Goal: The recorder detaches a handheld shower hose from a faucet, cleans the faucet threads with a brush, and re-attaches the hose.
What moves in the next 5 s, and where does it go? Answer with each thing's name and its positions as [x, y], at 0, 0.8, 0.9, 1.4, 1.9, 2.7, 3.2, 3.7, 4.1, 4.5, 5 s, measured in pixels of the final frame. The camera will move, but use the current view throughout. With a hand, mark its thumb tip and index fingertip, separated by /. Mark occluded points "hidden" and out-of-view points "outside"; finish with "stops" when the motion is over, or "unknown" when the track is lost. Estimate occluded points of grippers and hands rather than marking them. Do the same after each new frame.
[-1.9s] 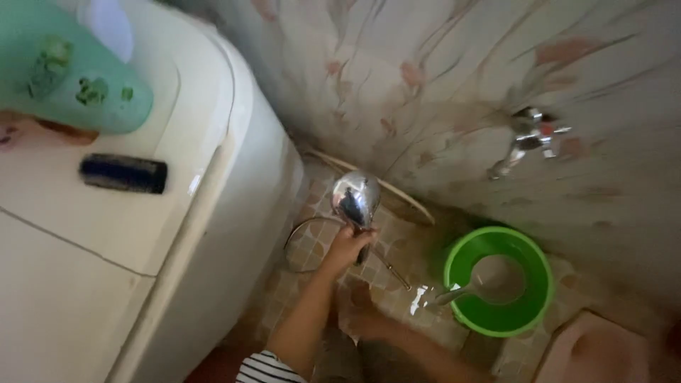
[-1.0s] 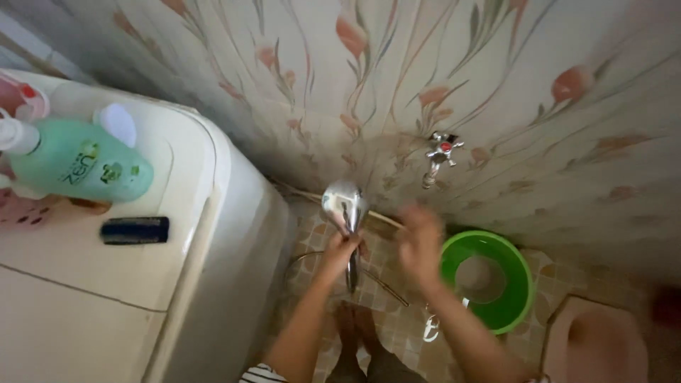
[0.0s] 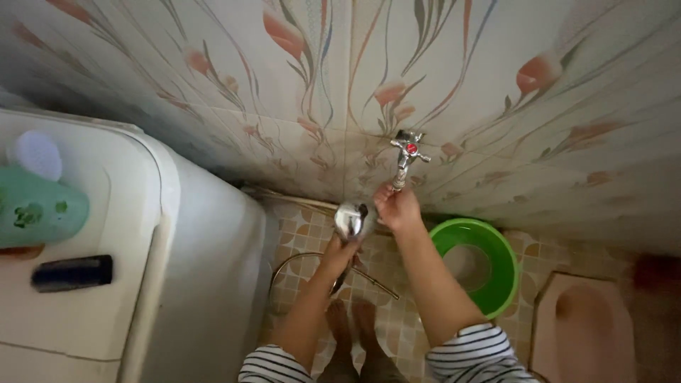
chrome handheld shower head with hose: [349, 229] [363, 222] [366, 218] [372, 220] [378, 213] [383, 208] [371, 199] [383, 207] [391, 191] [382, 196] [380, 192]
left hand: [361, 237]/[360, 236] [351, 209]/[367, 222] [350, 214]/[362, 216] [361, 205]/[366, 222] [363, 201]/[363, 219] [375, 200]/[379, 200] [362, 189]/[364, 188] [364, 175]/[370, 174] [407, 222]/[416, 195] [387, 227]/[392, 196] [400, 223]/[401, 192]
right hand: [391, 183]/[385, 189] [373, 205]/[371, 191] [363, 222]/[358, 206] [375, 212]/[378, 205] [393, 202]/[398, 188] [413, 180]/[391, 181] [390, 189]/[393, 178] [380, 211]/[371, 208] [385, 211]/[376, 200] [376, 209]/[377, 197] [380, 207]/[373, 197]

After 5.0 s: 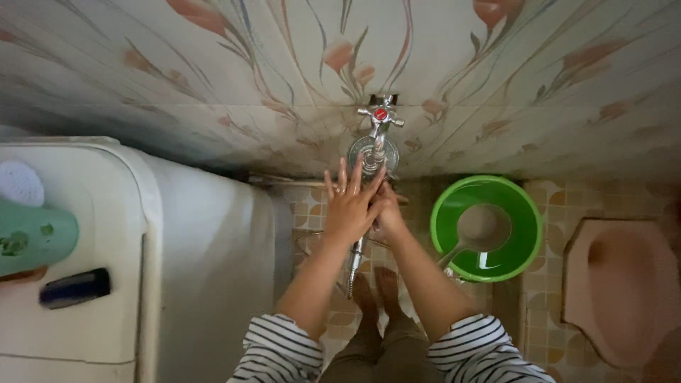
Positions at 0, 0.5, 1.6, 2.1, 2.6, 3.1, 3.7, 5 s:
chrome handheld shower head with hose: [371, 170] [369, 170] [375, 171] [391, 185] [391, 178] [373, 179] [386, 192] [368, 178]
left hand: [389, 202]/[386, 168] [382, 200]/[377, 170] [383, 189]/[378, 157] [385, 151]/[379, 150] [378, 168]/[368, 149] [363, 203]/[354, 189] [369, 201]/[366, 182] [368, 204]/[360, 186]
right hand: [372, 186]/[365, 176] [369, 190]/[365, 178] [371, 185]/[364, 179] [369, 197]/[367, 190] [374, 185]/[373, 178] [358, 193]/[359, 184] [361, 199]/[366, 191] [381, 169]/[397, 148]

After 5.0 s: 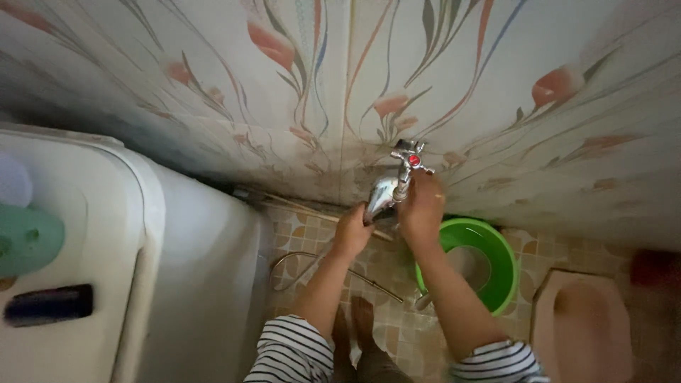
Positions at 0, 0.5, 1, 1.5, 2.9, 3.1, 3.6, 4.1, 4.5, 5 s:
chrome handheld shower head with hose: [380, 199] [376, 210] [370, 212] [368, 223] [428, 205] [428, 202] [358, 193] [290, 178] [296, 179] [297, 186]
left hand: [374, 225]/[368, 206] [370, 226]/[367, 213] [367, 232]/[359, 219] [365, 231]/[362, 218] [390, 209]/[386, 196] [388, 205]/[382, 196] [355, 220]/[344, 205] [335, 198]/[325, 193] [348, 192]/[336, 188] [347, 190]/[338, 184]
right hand: [397, 191]/[415, 174] [370, 211]/[371, 203] [377, 206]/[374, 186] [374, 218]/[369, 202] [477, 197]/[468, 195] [477, 196]/[474, 184] [425, 217]/[415, 210] [364, 218]/[362, 201] [375, 210]/[371, 191] [384, 209]/[383, 191]

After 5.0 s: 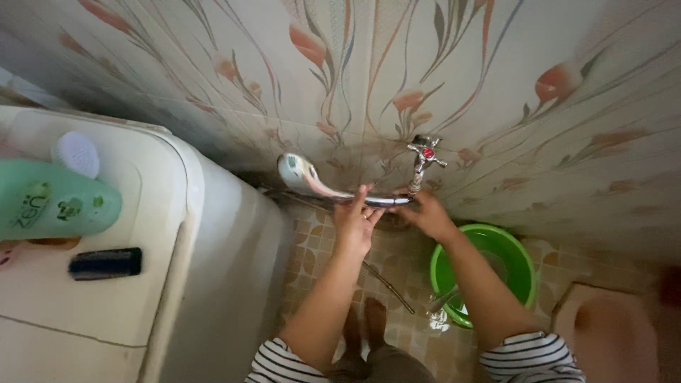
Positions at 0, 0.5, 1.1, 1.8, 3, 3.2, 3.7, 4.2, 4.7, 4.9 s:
chrome handheld shower head with hose: [317, 186] [326, 203] [303, 214] [262, 211] [254, 199] [192, 190] [319, 173] [370, 183] [364, 187] [327, 188]
left hand: [364, 190]/[356, 186] [354, 199]/[355, 196] [339, 208]/[339, 203] [318, 221]/[305, 215] [330, 205]/[316, 196] [279, 199]/[259, 190] [344, 204]/[334, 203] [394, 216]/[383, 212] [393, 216]/[382, 213] [368, 219]/[356, 217]
right hand: [398, 210]/[397, 193] [402, 200]/[397, 194] [399, 194]/[402, 190] [412, 181]/[411, 179] [411, 193]/[414, 186] [414, 195]/[418, 188] [402, 192]/[404, 189] [403, 193]/[403, 190] [398, 194]/[397, 183] [399, 191]/[396, 182]

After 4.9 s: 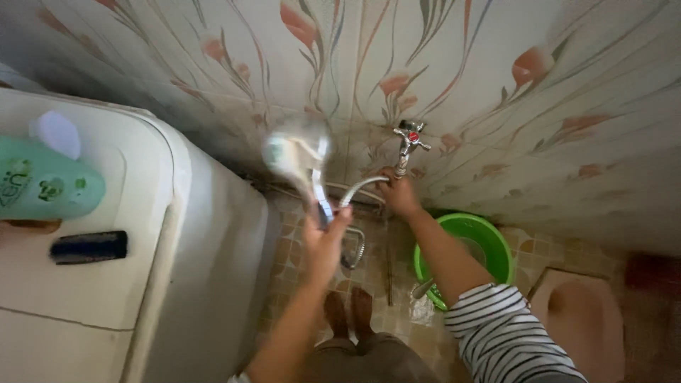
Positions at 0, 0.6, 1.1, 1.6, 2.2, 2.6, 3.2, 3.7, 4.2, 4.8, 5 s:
chrome handheld shower head with hose: [309, 181] [279, 200] [180, 219] [200, 215] [223, 219] [224, 226] [214, 227] [217, 226] [210, 225] [234, 223] [258, 224]
left hand: [347, 211]/[336, 209] [316, 233]/[304, 233] [248, 251]/[228, 248] [258, 260]/[241, 257] [280, 265]/[261, 263] [277, 270]/[259, 267] [273, 271]/[254, 268] [274, 272]/[256, 269] [272, 271]/[254, 268] [283, 268]/[268, 264] [289, 271]/[278, 266]
right hand: [382, 185]/[380, 176] [375, 188]/[378, 183] [380, 203]/[382, 200] [380, 194]/[384, 195] [378, 172]/[378, 169] [385, 172]/[387, 165] [386, 168]/[390, 163] [387, 169]/[387, 168] [383, 181]/[386, 172] [382, 182]/[386, 177] [380, 181]/[387, 180]

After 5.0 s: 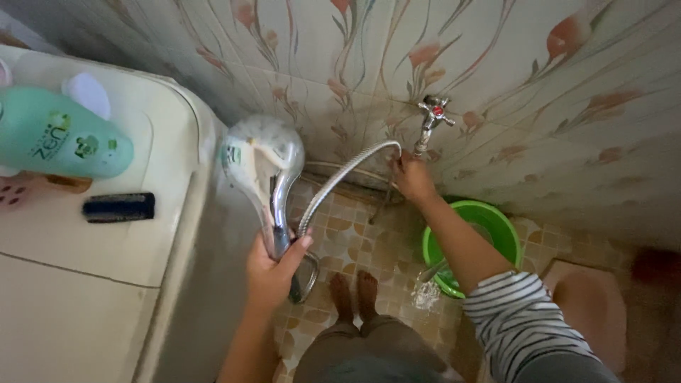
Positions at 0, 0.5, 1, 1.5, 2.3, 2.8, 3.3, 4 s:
chrome handheld shower head with hose: [269, 197] [231, 197] [261, 204] [251, 211] [334, 193] [336, 184] [365, 178] [449, 149]
left hand: [302, 241]/[291, 236] [276, 237]/[262, 233] [294, 245]/[284, 237] [291, 256]/[279, 250] [347, 228]/[337, 222] [344, 220]/[343, 202] [339, 210]/[336, 194] [370, 145]/[359, 122]
right hand: [390, 161]/[397, 160] [384, 161]/[394, 159] [375, 169]/[381, 164] [346, 178]/[346, 172] [365, 189]/[363, 183] [349, 193]/[342, 186] [402, 176]/[437, 151] [476, 177]/[488, 157]

